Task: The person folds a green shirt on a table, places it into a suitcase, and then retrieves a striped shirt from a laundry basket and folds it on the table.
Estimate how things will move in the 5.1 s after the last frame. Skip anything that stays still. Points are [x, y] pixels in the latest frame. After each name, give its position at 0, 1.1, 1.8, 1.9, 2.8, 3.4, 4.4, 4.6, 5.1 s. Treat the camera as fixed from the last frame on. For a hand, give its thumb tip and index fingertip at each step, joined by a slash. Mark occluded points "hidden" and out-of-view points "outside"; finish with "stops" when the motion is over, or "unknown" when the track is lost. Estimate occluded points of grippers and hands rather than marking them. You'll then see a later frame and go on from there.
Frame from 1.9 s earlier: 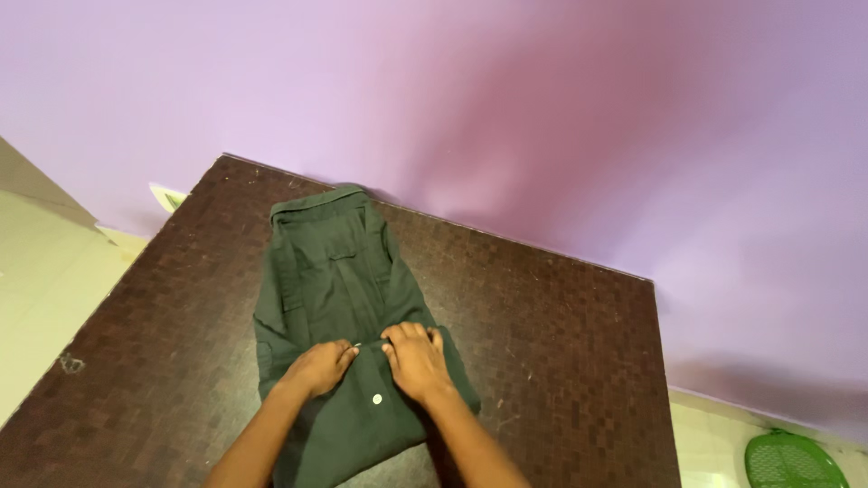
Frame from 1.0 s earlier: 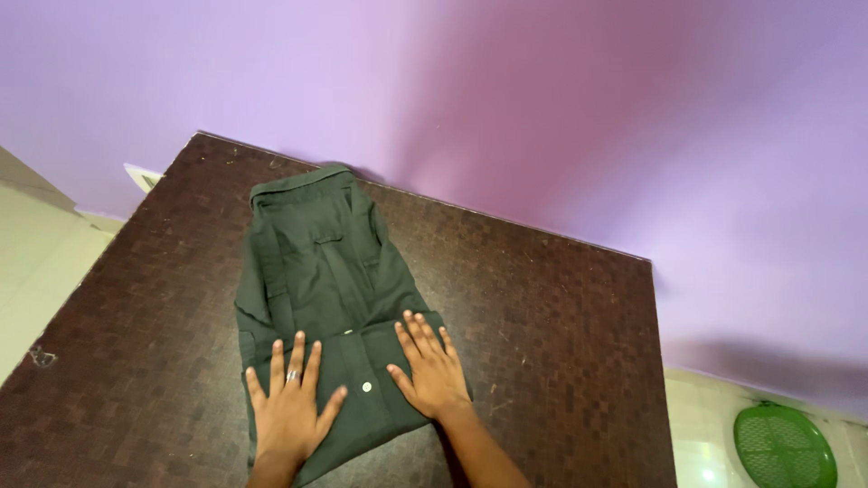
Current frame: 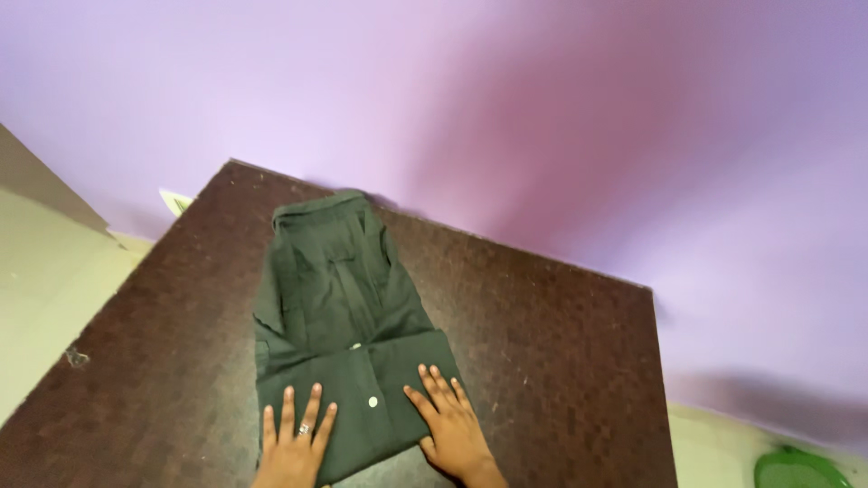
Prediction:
dark green button-up shirt: [350, 336] [344, 347] [344, 348] [352, 364] [346, 342] [350, 349] stops
left hand: [328, 483]/[334, 401] [292, 425]/[301, 352] [296, 422]/[302, 368] [286, 424]/[293, 405] [321, 412]/[313, 335] [268, 385]/[257, 358] [241, 379]/[249, 378] [245, 367]/[257, 368] [239, 351]/[255, 360]
right hand: [427, 437]/[408, 388] [392, 384]/[401, 342] [413, 407]/[392, 360] [420, 404]/[404, 386] [362, 365]/[367, 328] [348, 367]/[359, 325] stops

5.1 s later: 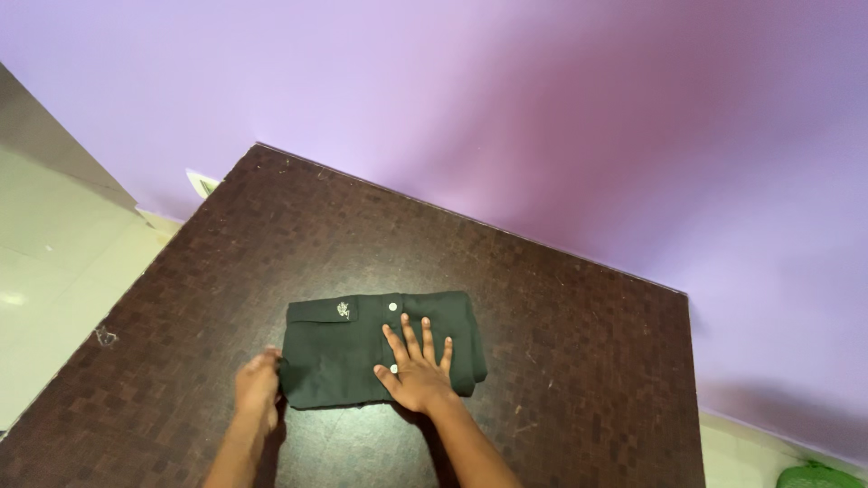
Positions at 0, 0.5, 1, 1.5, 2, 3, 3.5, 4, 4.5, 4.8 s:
dark green button-up shirt: [380, 348] [376, 349] [379, 342] [381, 346] [407, 347] [514, 342] [501, 376] [497, 373] [503, 387] [509, 393]
left hand: [269, 350]/[284, 359] [264, 359]/[281, 357] [340, 345]/[325, 311] [353, 366]/[327, 328] [367, 340]/[348, 330] [403, 388]/[408, 403] [415, 392]/[410, 385] [442, 381]/[450, 326] [503, 413]/[470, 399] [493, 368]/[477, 328]
right hand: [376, 368]/[386, 327] [375, 369]/[385, 328] [372, 366]/[385, 324] [385, 398]/[391, 332] [427, 365]/[456, 365] [525, 388]/[534, 361] [518, 411]/[529, 386] [520, 422]/[575, 425] [559, 412]/[604, 428] [535, 416]/[569, 439]

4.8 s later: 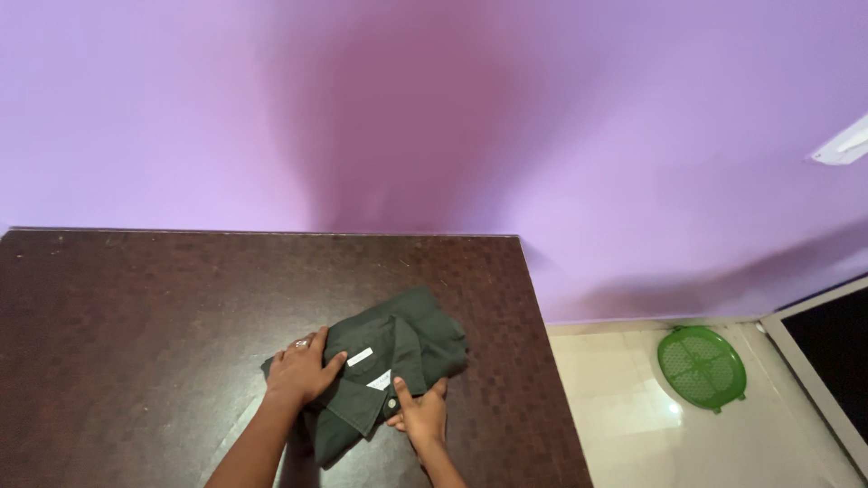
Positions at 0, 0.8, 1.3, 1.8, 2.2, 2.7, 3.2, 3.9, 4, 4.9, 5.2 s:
dark green button-up shirt: [372, 370] [377, 410] [414, 428] outside outside outside outside outside outside outside outside
left hand: [345, 354]/[322, 322] [348, 420]/[321, 429] [386, 436]/[369, 421] [528, 485]/[509, 458] outside outside outside outside outside outside outside
right hand: [400, 381]/[445, 386] [409, 427]/[420, 435] [448, 449]/[466, 447] outside outside outside outside outside outside outside outside

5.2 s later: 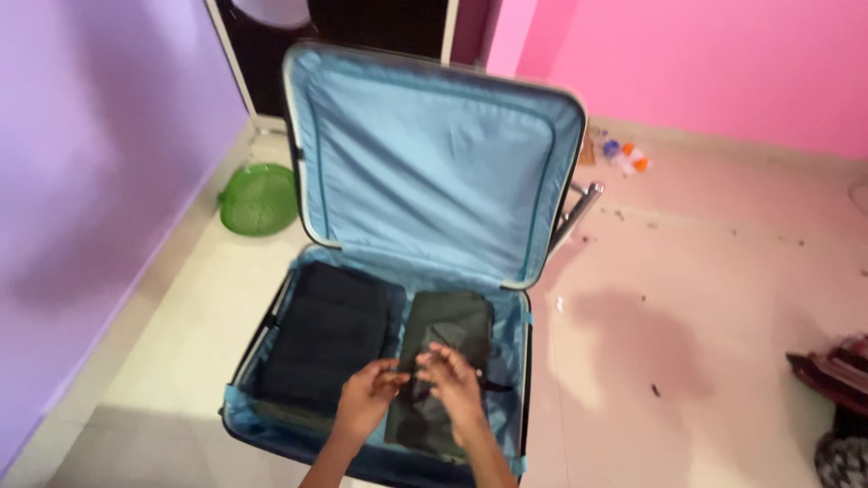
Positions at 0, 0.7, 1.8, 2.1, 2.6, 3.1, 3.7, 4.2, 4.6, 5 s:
left hand: [393, 384]/[398, 363] outside unknown
right hand: [433, 355]/[435, 343] outside unknown

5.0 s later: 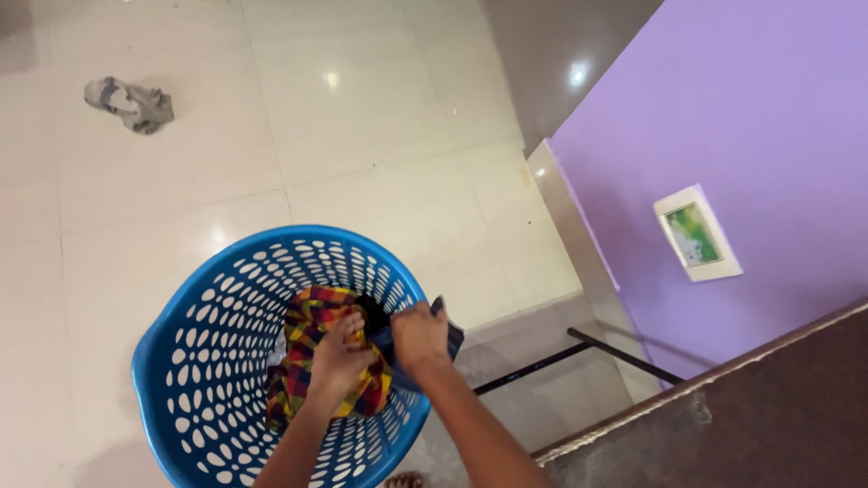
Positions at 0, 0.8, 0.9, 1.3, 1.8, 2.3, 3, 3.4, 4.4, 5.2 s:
left hand: [372, 354]/[356, 314] [272, 253]/[292, 254] [261, 218]/[284, 213] [247, 254]/[190, 174] [348, 251]/[352, 227] [859, 189]/outside outside outside outside outside
right hand: [406, 330]/[402, 327] [350, 312]/[353, 260] [324, 344]/[341, 284] [349, 275]/[338, 266] [417, 312]/[419, 253] [621, 376]/[628, 335] outside outside outside outside

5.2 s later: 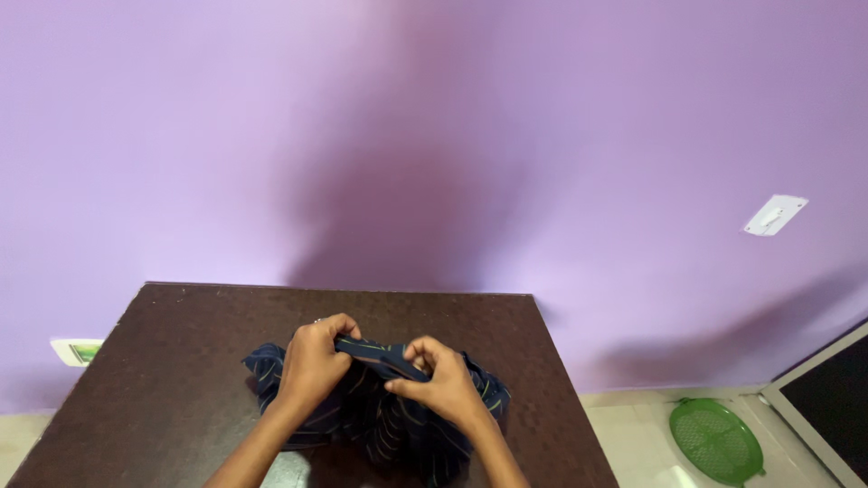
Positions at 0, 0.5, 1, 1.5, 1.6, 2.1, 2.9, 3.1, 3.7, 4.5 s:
navy striped shirt: [380, 401] [377, 389] [359, 354] [366, 314] [363, 309] [361, 312] [340, 373] [342, 368] [330, 396] [369, 365]
left hand: [344, 345]/[353, 333] [334, 312]/[350, 298] [262, 284]/[272, 274] [210, 263]/[221, 244] [189, 262]/[197, 241] [170, 283]/[165, 251] [291, 361]/[287, 344] [251, 358]/[248, 356] [307, 289]/[297, 269] [315, 354]/[322, 356]
right hand: [390, 386]/[404, 367] [385, 364]/[391, 352] [505, 327]/[498, 314] [586, 226]/[571, 206] [601, 222]/[587, 204] [593, 245]/[593, 236] [374, 307]/[364, 291] [403, 289]/[396, 275] [297, 386]/[313, 295] [446, 269]/[444, 261]

